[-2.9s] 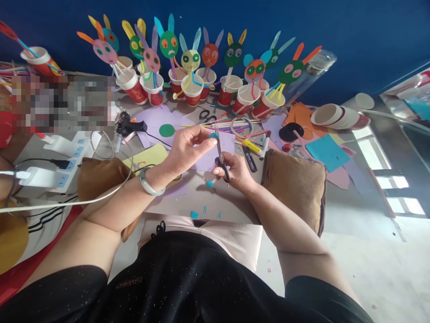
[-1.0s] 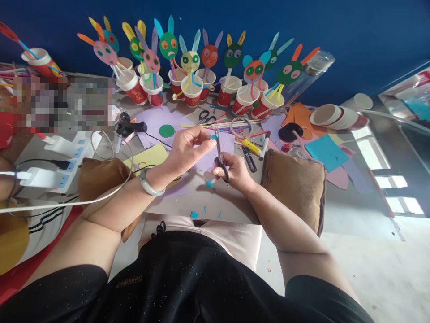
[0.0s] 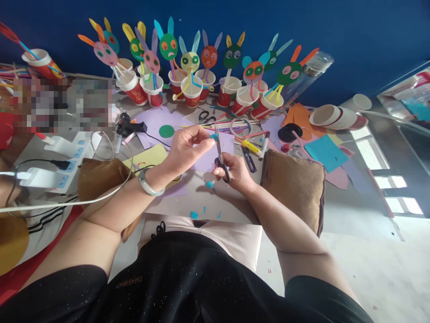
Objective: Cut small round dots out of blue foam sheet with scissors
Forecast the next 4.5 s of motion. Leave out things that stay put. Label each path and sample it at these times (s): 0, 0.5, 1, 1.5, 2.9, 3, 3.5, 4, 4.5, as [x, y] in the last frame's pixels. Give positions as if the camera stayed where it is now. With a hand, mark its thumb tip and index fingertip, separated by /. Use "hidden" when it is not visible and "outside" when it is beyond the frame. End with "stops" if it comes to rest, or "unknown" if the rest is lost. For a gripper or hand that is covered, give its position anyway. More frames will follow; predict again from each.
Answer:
left hand: [214, 140]/[207, 145] [209, 123]/[207, 143] [216, 141]/[209, 145] [214, 141]/[207, 145] [214, 139]/[209, 143] [214, 140]/[209, 144] [212, 140]/[207, 144] [212, 139]/[206, 143] [208, 122]/[203, 141]

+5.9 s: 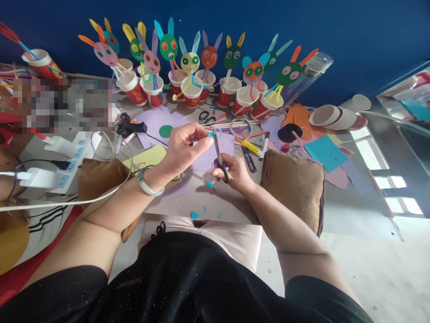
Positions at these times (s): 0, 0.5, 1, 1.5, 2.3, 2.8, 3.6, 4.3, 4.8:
left hand: [213, 138]/[207, 141] [212, 139]/[206, 142] [211, 138]/[205, 141] [210, 125]/[204, 140] [214, 139]/[208, 143] [213, 139]/[206, 143] [207, 122]/[204, 142] [212, 137]/[206, 140] [212, 135]/[205, 140]

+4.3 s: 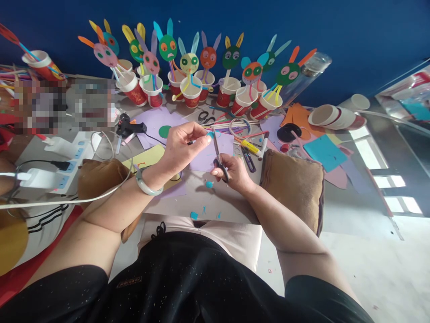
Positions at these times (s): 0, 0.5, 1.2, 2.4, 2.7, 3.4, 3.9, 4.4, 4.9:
black-handled scissors: [218, 156] [218, 156] [218, 156] [235, 142] [234, 142] [231, 142] [230, 142] [230, 143] [240, 143]
small blue foam dot: [210, 135] [209, 134] [209, 134] [196, 186] [192, 184] stops
larger blue foam dot: [209, 184] [209, 184] [209, 184] [209, 184] [209, 184] [209, 184] [209, 185] [213, 183] [216, 158]
left hand: [211, 137]/[205, 140] [211, 135]/[204, 140] [209, 133]/[203, 139] [191, 183]/[190, 185] [191, 179]/[185, 182] [206, 179]/[208, 179] [208, 179]/[209, 182] [208, 178]/[209, 182] [212, 159]/[213, 158]
right hand: [207, 170]/[220, 171] [207, 170]/[221, 171] [207, 170]/[220, 171] [217, 154]/[232, 156] [214, 154]/[231, 155] [213, 151]/[229, 155] [212, 152]/[230, 156] [213, 152]/[229, 156] [212, 156]/[224, 154]

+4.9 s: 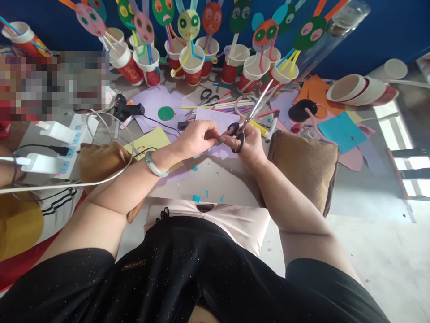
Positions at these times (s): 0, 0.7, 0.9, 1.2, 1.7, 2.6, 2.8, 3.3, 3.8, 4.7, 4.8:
black-handled scissors: [247, 120] [252, 121] [251, 122] [252, 123] [250, 123] [252, 124] [255, 122] [253, 123] [228, 131] stops
larger blue foam dot: [220, 139] [224, 132] [223, 136] [224, 135] [222, 134] [223, 133] [223, 131] [225, 126] [222, 113] stops
left hand: [216, 140]/[216, 140] [223, 133]/[220, 131] [224, 139]/[218, 139] [223, 137]/[218, 140] [221, 136]/[217, 139] [223, 133]/[218, 138] [225, 124]/[217, 139] [227, 129]/[218, 133] [229, 115]/[218, 125] stops
right hand: [215, 137]/[228, 135] [219, 137]/[234, 134] [219, 137]/[234, 134] [220, 136]/[235, 135] [218, 136]/[232, 133] [220, 134]/[235, 132] [222, 133]/[236, 132] [222, 132]/[233, 132] [217, 144]/[217, 146] [213, 143]/[219, 149] [213, 142]/[219, 149]

